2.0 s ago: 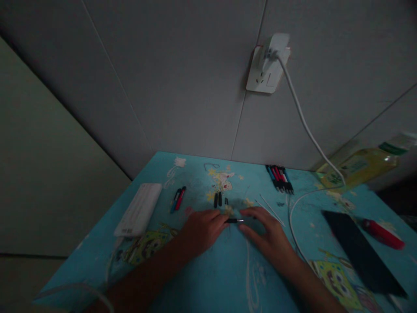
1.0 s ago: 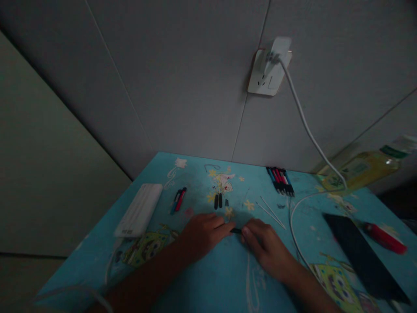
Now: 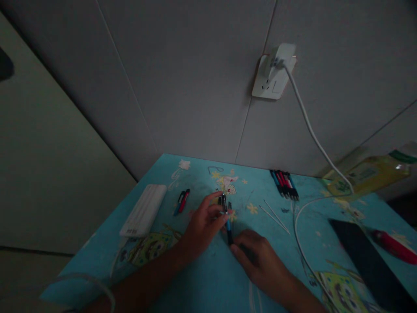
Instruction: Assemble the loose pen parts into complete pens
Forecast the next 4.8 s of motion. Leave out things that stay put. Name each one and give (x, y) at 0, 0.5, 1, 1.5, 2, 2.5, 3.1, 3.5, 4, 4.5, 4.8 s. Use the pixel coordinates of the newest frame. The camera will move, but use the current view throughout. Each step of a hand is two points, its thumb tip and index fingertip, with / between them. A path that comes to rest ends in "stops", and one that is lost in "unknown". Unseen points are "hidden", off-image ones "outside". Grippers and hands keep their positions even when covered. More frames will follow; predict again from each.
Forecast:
blue pen with black grip: (229, 225) (233, 238) (232, 236) (231, 240) (233, 239) (233, 238) (232, 239) (262, 188) (272, 177) (272, 176) (277, 183)
left hand: (227, 215)/(222, 194) (235, 230)/(235, 207) (236, 236)/(235, 202) (237, 238)/(237, 206) (236, 238)/(236, 208) (235, 237)/(236, 205) (236, 235)/(233, 200) (227, 221)/(232, 203) (228, 231)/(234, 231) (218, 213)/(222, 211) (195, 194)/(195, 193)
right hand: (233, 248)/(232, 254) (232, 250)/(231, 256) (230, 248)/(230, 257) (231, 249)/(227, 256) (231, 250)/(227, 256) (231, 250)/(227, 256) (230, 250)/(226, 254) (270, 193)/(269, 197) (276, 186)/(279, 191) (280, 184)/(280, 188) (271, 185)/(273, 190)

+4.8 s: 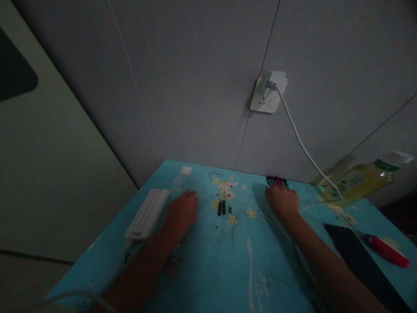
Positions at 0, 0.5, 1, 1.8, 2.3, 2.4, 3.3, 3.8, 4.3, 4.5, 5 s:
red pen barrel: (188, 203) (192, 199) (208, 199) (229, 214) (231, 214) (231, 213) (240, 236) (224, 210) (232, 230) (232, 224) (235, 234)
white ink refill: (270, 220) (270, 220) (270, 220) (270, 220) (270, 220) (270, 220) (270, 220) (263, 213) (260, 211) (262, 209) (264, 215)
left hand: (197, 198)/(196, 197) (193, 199)/(191, 200) (209, 201)/(211, 199) (218, 206)/(219, 202) (219, 206)/(220, 203) (219, 206)/(219, 203) (241, 249)/(241, 250) (228, 215)/(230, 215) (233, 234)/(240, 229) (233, 233)/(237, 222) (236, 241)/(239, 235)
right hand: (268, 190)/(271, 195) (232, 195)/(230, 191) (230, 194)/(228, 195) (243, 230)/(239, 221) (246, 227)/(242, 222) (246, 227)/(242, 222) (249, 234)/(244, 224) (270, 220)/(269, 222) (265, 215)/(261, 213) (263, 215)/(258, 210) (270, 215)/(268, 213)

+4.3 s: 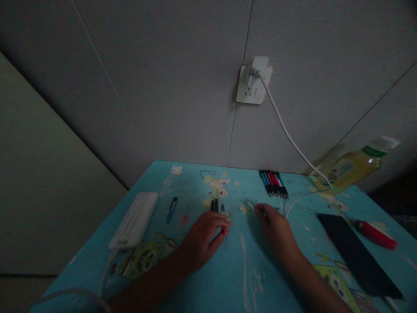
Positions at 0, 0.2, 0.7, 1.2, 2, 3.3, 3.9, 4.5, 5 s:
red pen barrel: (223, 230) (224, 224) (227, 234) (221, 220) (212, 217) (219, 234) (225, 234) (225, 232) (226, 236)
white ink refill: (252, 207) (253, 206) (255, 213) (225, 207) (213, 208) (225, 232) (229, 232) (232, 230) (234, 232)
small pen spring: (223, 208) (223, 208) (223, 208) (225, 208) (228, 209) (233, 231) (235, 231) (238, 228) (242, 227)
left hand: (225, 235)/(231, 228) (225, 233)/(229, 221) (229, 241)/(232, 233) (223, 227)/(226, 224) (217, 217)/(221, 219) (227, 237)/(227, 235) (228, 237)/(229, 245) (230, 237)/(232, 235) (231, 242)/(231, 241)
right hand: (258, 211)/(254, 209) (255, 212)/(250, 206) (262, 212)/(259, 210) (241, 221)/(235, 215) (232, 208)/(231, 209) (235, 235)/(230, 233) (234, 234)/(228, 231) (238, 232)/(233, 232) (239, 231)/(237, 235)

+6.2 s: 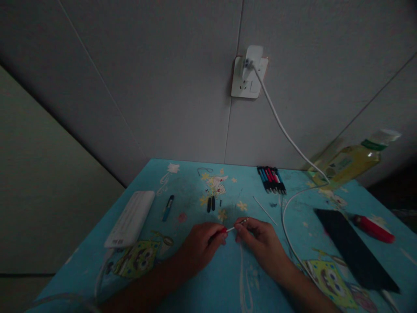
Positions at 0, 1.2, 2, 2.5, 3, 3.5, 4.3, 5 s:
red pen barrel: (222, 231) (213, 223) hidden hidden hidden (218, 224) hidden hidden
white ink refill: (231, 229) (225, 215) (218, 214) (213, 208) (222, 219) (225, 220) hidden hidden
black pen grip section: (213, 203) (213, 203) (213, 203) (214, 200) (239, 210) (240, 217) (229, 234) (230, 235)
small pen spring: (240, 223) (231, 211) (222, 209) (216, 204) (225, 217) (231, 218) hidden hidden
left hand: (227, 234)/(228, 240) (220, 223)/(222, 221) (217, 221)/(220, 230) (210, 214)/(218, 217) (219, 224)/(223, 222) (219, 226)/(222, 227) (227, 242)/(226, 234) (226, 239)/(226, 236)
right hand: (238, 225)/(238, 241) (277, 204)/(273, 198) (217, 216)/(214, 213) (217, 206)/(220, 210) (245, 217)/(245, 219) (251, 221)/(247, 217) (238, 230)/(241, 243) (254, 216)/(248, 219)

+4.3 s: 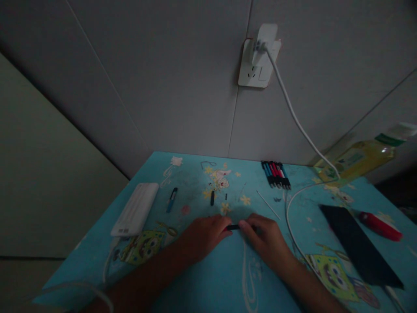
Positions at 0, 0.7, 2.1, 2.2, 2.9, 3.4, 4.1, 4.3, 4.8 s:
red pen barrel: hidden hidden (218, 222) (219, 222) hidden hidden hidden hidden (220, 202)
black pen grip section: (233, 227) (234, 228) (229, 220) (229, 220) (230, 224) (233, 227) (234, 228) (235, 231) (239, 213)
metal pen tip cone: hidden hidden (240, 217) (241, 217) (239, 224) (240, 227) hidden hidden hidden
left hand: (230, 234)/(230, 227) (229, 232)/(229, 229) (228, 227)/(226, 219) (228, 227)/(226, 218) (229, 231)/(226, 226) (229, 233)/(228, 229) (227, 233)/(231, 223) (228, 234)/(234, 224) (219, 202)/(222, 204)
right hand: (242, 223)/(244, 235) (258, 210)/(252, 212) (248, 220)/(243, 218) (249, 219)/(244, 218) (244, 227)/(239, 225) (242, 228)/(239, 233) (244, 231)/(242, 238) (244, 229)/(246, 246) (248, 222)/(243, 219)

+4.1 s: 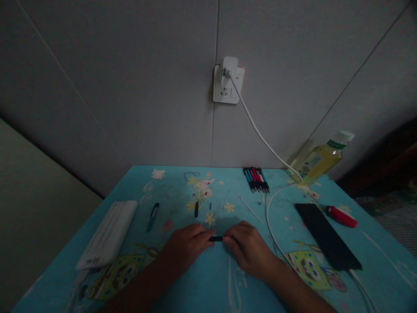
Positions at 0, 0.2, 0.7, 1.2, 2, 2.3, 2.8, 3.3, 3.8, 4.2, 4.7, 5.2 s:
red pen barrel: hidden hidden (201, 214) (196, 220) (203, 233) (202, 232) (203, 232) (205, 233) (203, 231) (202, 227) (242, 177) (242, 177)
black pen grip section: (216, 238) (218, 241) (221, 221) (213, 238) (203, 258) (203, 258) (205, 259) (204, 260) (204, 260) (206, 251) (248, 190) (247, 190)
metal pen tip cone: hidden hidden hidden hidden (202, 273) (202, 273) (204, 273) (202, 276) (203, 275) (208, 264) (252, 194) (251, 194)
left hand: (211, 244)/(215, 233) (212, 246)/(217, 234) (201, 214)/(205, 215) (199, 217)/(205, 216) (208, 228)/(208, 209) (207, 227)/(207, 205) (211, 234)/(208, 205) (214, 240)/(211, 211) (212, 236)/(208, 208) (211, 233)/(201, 205) (170, 207)/(179, 195) (161, 219)/(171, 203)
right hand: (226, 240)/(226, 247) (226, 237)/(230, 255) (230, 230)/(225, 227) (219, 244)/(217, 261) (222, 237)/(221, 252) (218, 241)/(218, 255) (219, 241)/(220, 255) (218, 243)/(220, 256) (217, 243)/(218, 257) (211, 256)/(210, 255) (247, 191)/(247, 192) (246, 184)/(249, 179)

